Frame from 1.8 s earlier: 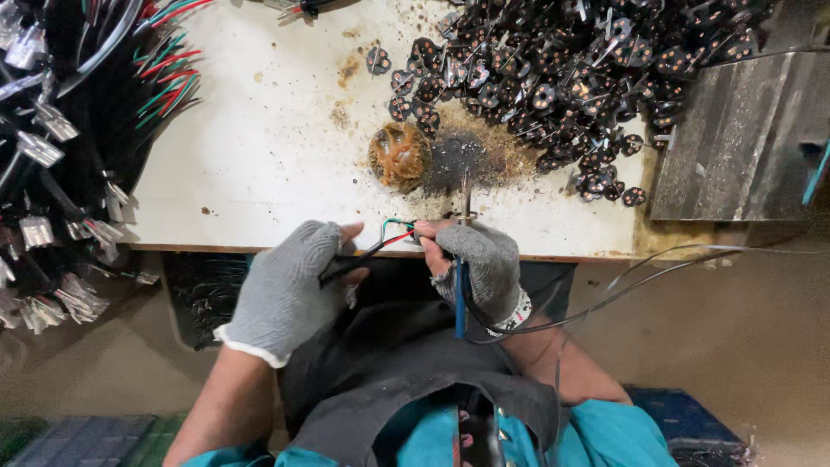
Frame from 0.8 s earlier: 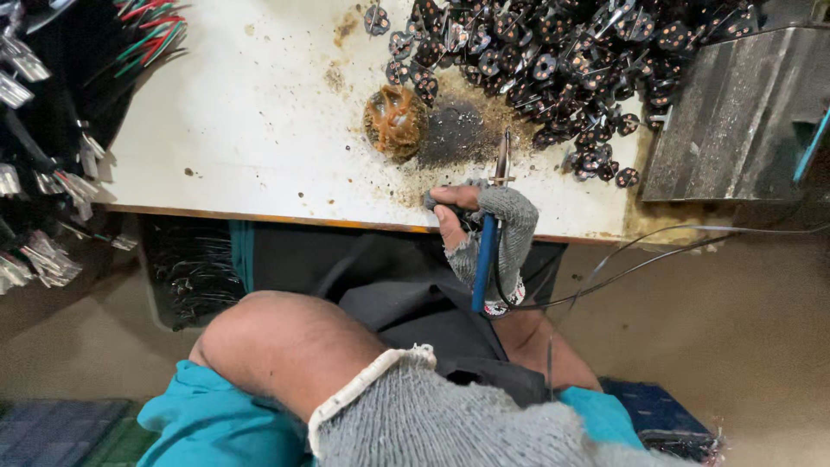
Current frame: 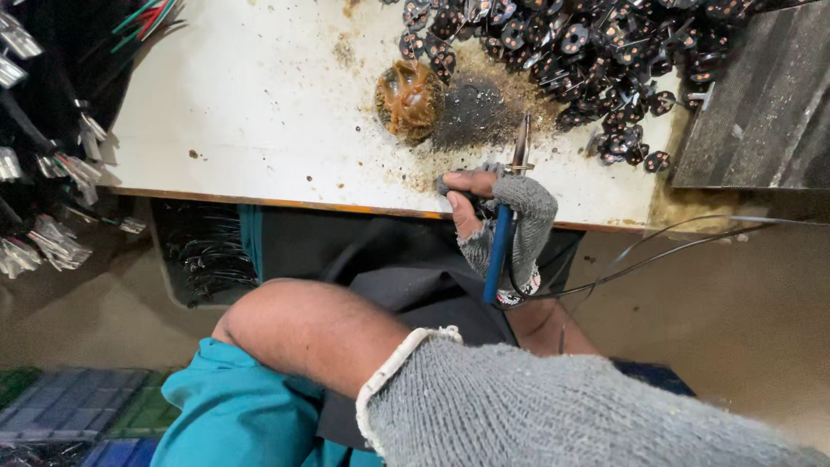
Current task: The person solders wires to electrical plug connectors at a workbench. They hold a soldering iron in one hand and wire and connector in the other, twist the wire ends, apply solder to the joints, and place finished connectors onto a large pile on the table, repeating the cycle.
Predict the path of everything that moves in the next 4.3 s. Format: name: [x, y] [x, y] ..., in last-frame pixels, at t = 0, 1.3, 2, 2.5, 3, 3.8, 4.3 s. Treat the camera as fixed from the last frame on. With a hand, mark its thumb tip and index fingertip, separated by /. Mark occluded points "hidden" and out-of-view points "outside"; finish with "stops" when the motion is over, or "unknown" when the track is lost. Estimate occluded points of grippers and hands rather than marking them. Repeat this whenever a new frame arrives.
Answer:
blue-handled soldering iron: [506, 211] [501, 217] [500, 217] [501, 218] [533, 221] [586, 134] [491, 246]
round black plug connector: hidden hidden hidden hidden hidden [550, 93] [508, 130]
left hand: outside/[632, 461] outside outside outside [417, 345]/[413, 322] [430, 245]/[418, 228] [440, 241]/[427, 212]
right hand: [453, 194]/[485, 185] [450, 197]/[484, 189] [450, 195]/[477, 186] [451, 198]/[484, 190] [471, 209]/[490, 192] [568, 108]/[579, 90] [467, 231]/[456, 213]

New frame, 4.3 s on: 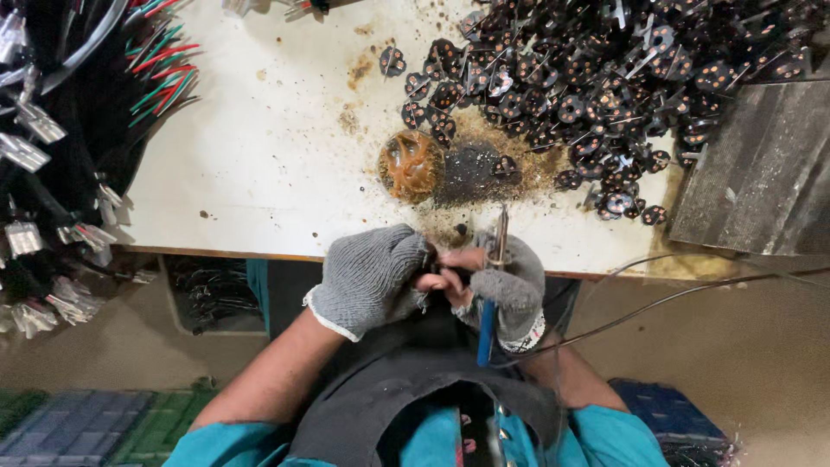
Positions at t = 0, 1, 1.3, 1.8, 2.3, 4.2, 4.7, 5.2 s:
blue-handled soldering iron: [493, 288] [496, 250] [489, 248] [479, 246] [475, 250] [467, 245] stops
black cable with red and green wires: hidden hidden hidden hidden [253, 85] [238, 183] stops
black cable with red and green wires: hidden hidden hidden hidden [190, 40] [312, 180] stops
large bundle of black cables: [62, 149] [62, 149] [62, 149] [62, 149] [62, 149] [62, 149] [7, 107] [60, 149]
round black plug connector: [508, 179] [442, 232] [442, 228] [437, 223] [437, 225] [431, 216] stops
left hand: [442, 283]/[429, 255] [437, 260]/[437, 234] [181, 173]/[161, 169] outside [194, 178]/[181, 162] outside outside [83, 139]/outside
right hand: [468, 273]/[458, 255] [448, 236]/[466, 233] [442, 232]/[461, 234] [435, 227]/[456, 229] [433, 227]/[450, 228] [427, 223]/[444, 219] [426, 222]/[446, 219] [427, 225]/[449, 225]

